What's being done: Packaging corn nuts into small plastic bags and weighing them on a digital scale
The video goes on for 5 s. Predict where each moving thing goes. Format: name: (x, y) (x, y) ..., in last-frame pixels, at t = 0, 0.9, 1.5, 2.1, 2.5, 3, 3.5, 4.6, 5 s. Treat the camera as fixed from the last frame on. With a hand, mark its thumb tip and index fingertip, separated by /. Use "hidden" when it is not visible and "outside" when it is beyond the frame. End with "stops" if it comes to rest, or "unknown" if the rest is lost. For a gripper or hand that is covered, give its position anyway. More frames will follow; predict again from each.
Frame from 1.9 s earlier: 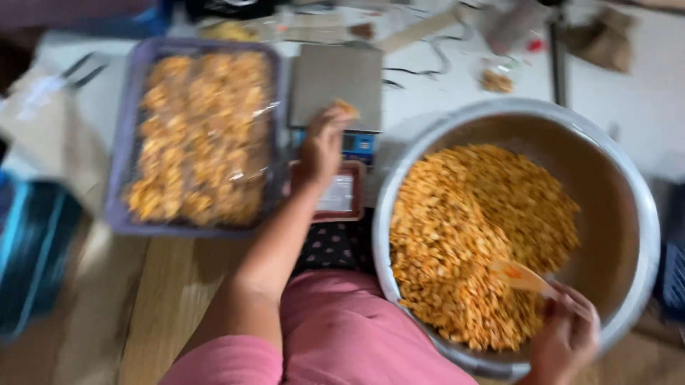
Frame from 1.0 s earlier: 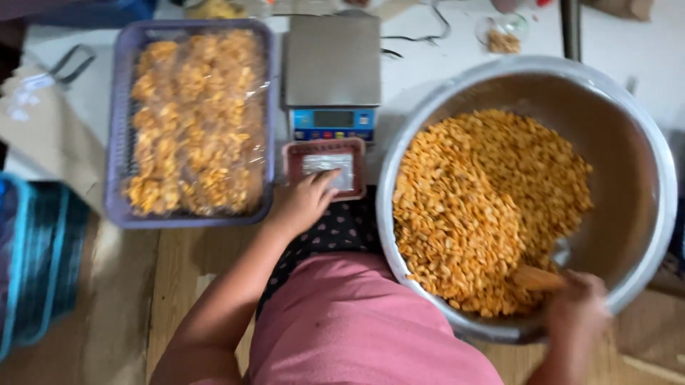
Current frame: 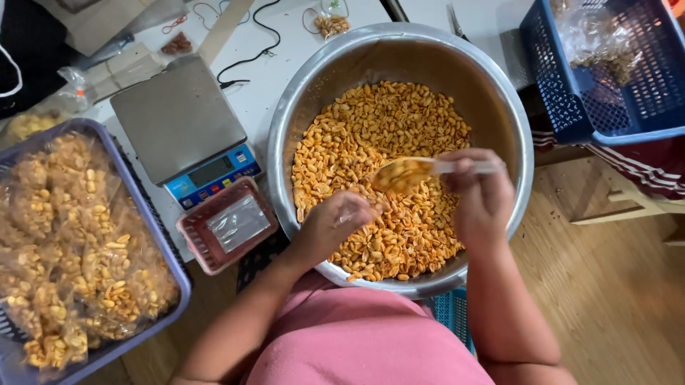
plastic spoon: (428, 168) (445, 201) (427, 179) (381, 181) (435, 151) (469, 173) (464, 176) (450, 183) (455, 173)
small clear plastic bag: (355, 212) (190, 132) (183, 137) (183, 137) (183, 137) (182, 134) (317, 195) (208, 148) (172, 133)
small clear plastic bag: hidden hidden hidden (351, 204) (327, 187) (157, 111) (157, 111) (159, 102) (262, 135)
left hand: (371, 217)/(371, 206) (218, 150)/(197, 125) (220, 210)/(233, 204) (365, 219)/(357, 205) (333, 182)/(339, 180) (211, 143)/(184, 136) (302, 184)/(308, 168) (210, 126)/(177, 103) (234, 122)/(235, 115)
right hand: (459, 160)/(440, 166) (456, 190)/(445, 197) (448, 167)/(436, 168) (408, 173)/(394, 181) (470, 144)/(457, 144) (502, 167)/(486, 166) (496, 169)/(480, 170) (478, 175)/(466, 177) (484, 165)/(474, 172)

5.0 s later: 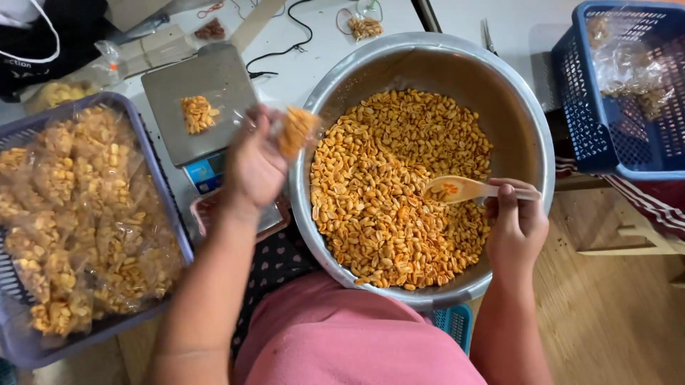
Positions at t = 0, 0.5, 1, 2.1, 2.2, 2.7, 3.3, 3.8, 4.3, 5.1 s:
plastic spoon: (476, 189) (463, 184) (484, 190) (498, 199) (499, 200) (497, 203) (479, 201) (465, 180) (445, 212) (447, 185)
small clear plastic bag: (200, 113) (200, 113) (200, 113) (200, 113) (200, 113) (200, 113) (218, 152) (97, 290) hidden hidden
small clear plastic bag: (294, 130) (395, 222) (253, 137) (346, 200) (347, 196) (328, 185) (208, 157) (85, 298) hidden hidden
left hand: (266, 114)/(267, 107) (393, 249)/(408, 206) (260, 138)/(265, 134) (346, 190)/(359, 169) (338, 181)/(356, 166) (320, 164)/(333, 158) (214, 150)/(218, 147) (132, 269)/(101, 283) (258, 211)/(254, 205) (252, 174)/(272, 160)
right hand: (508, 184)/(496, 190) (497, 176)/(478, 176) (516, 186)/(502, 183) (531, 197)/(518, 195) (533, 199)/(519, 195) (531, 201)/(517, 197) (506, 201)/(494, 191) (500, 174)/(489, 171) (463, 202)/(454, 203) (469, 175)/(455, 175)

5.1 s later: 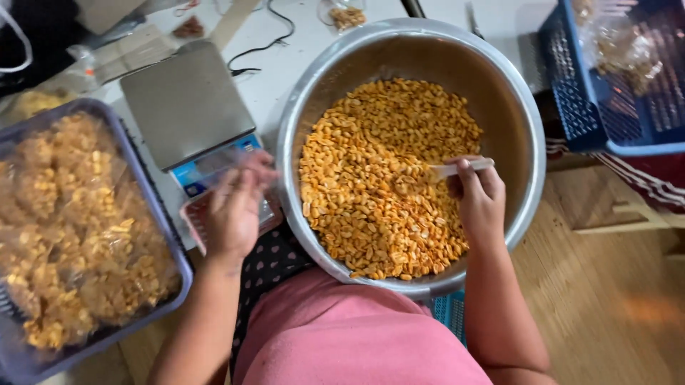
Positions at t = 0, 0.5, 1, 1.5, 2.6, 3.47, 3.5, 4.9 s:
plastic spoon: (439, 172) (427, 163) (463, 150) (454, 196) (392, 167) (467, 171) (467, 172) (450, 194)
small clear plastic bag: (241, 169) (367, 204) (360, 189) (192, 128) (192, 128) (191, 128) (196, 132) hidden
small clear plastic bag: hidden hidden hidden hidden (352, 201) (182, 97) (182, 97) (177, 93)
left hand: (240, 173)/(261, 158) (383, 210)/(379, 199) (357, 180)/(368, 172) (244, 156)/(236, 150) (363, 211)/(359, 199) (229, 140)/(200, 136) (222, 144)/(207, 142) (224, 128)/(196, 93)
right hand: (461, 161)/(447, 162) (452, 162)/(436, 164) (498, 142)/(483, 140) (462, 187)/(456, 197) (421, 171)/(407, 178) (496, 181)/(488, 173) (495, 181)/(486, 173) (470, 185)/(458, 187)

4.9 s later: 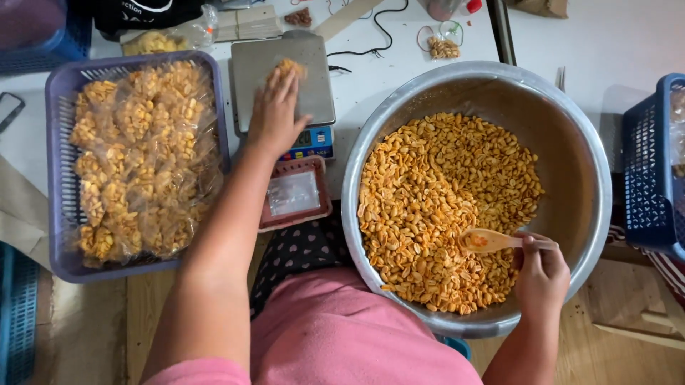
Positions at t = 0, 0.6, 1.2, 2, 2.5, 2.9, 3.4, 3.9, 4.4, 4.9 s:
plastic spoon: (505, 242) (520, 245) (522, 249) (501, 229) (488, 218) (529, 240) (569, 246) (581, 243) (570, 264) (579, 267)
large metal bowl of corn nuts: (476, 199) (476, 199) (476, 199) (476, 199) (476, 199) (476, 199) (469, 191) (477, 175) (472, 184) (495, 165)
small clear plastic bag: hidden (280, 94) (280, 94) (279, 104) (83, 234) hidden hidden hidden hidden hidden
small clear plastic bag: (289, 71) (398, 195) (383, 166) (277, 105) (75, 240) hidden hidden hidden hidden hidden
left hand: (312, 113)/(300, 76) (395, 184)/(411, 165) (375, 153)/(386, 164) (286, 100)/(288, 98) (115, 244)/(108, 234) (211, 198)/(187, 176) (359, 140)/(355, 109) (359, 112)/(350, 81) (335, 149)/(329, 127) (333, 156)/(327, 135)
right hand: (530, 239)/(516, 238) (546, 244)/(531, 243) (551, 251)/(536, 248) unknown

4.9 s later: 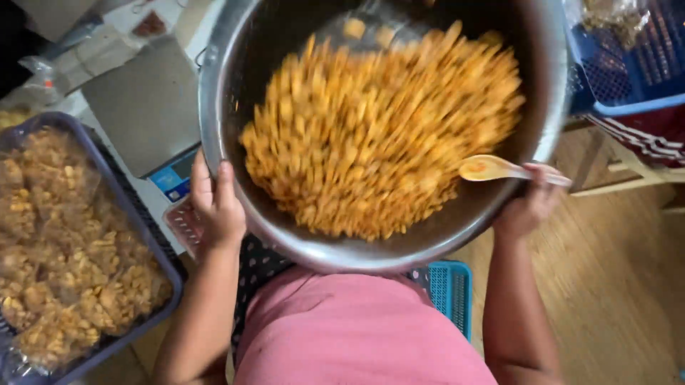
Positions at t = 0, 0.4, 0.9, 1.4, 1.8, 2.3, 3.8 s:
plastic spoon: (508, 170) (478, 172) (412, 165) (400, 146) (400, 135) (390, 162) (357, 136)
large metal bowl of corn nuts: (383, 112) (364, 130) (363, 138) stops
small clear plastic bag: hidden hidden hidden (314, 190) (347, 188) hidden (118, 132)
left hand: (224, 171)/(207, 154) (235, 166)/(228, 156) (227, 225)/(222, 207) (318, 201)/(317, 201) (356, 203)/(354, 178) (172, 117)/(170, 109) (335, 200)/(336, 176)
right hand: (542, 176)/(531, 171) (504, 168)/(497, 170) (426, 155)/(419, 163) (426, 130)/(412, 136) (434, 126)/(421, 132) (405, 148)/(395, 154) (382, 127)/(371, 130)

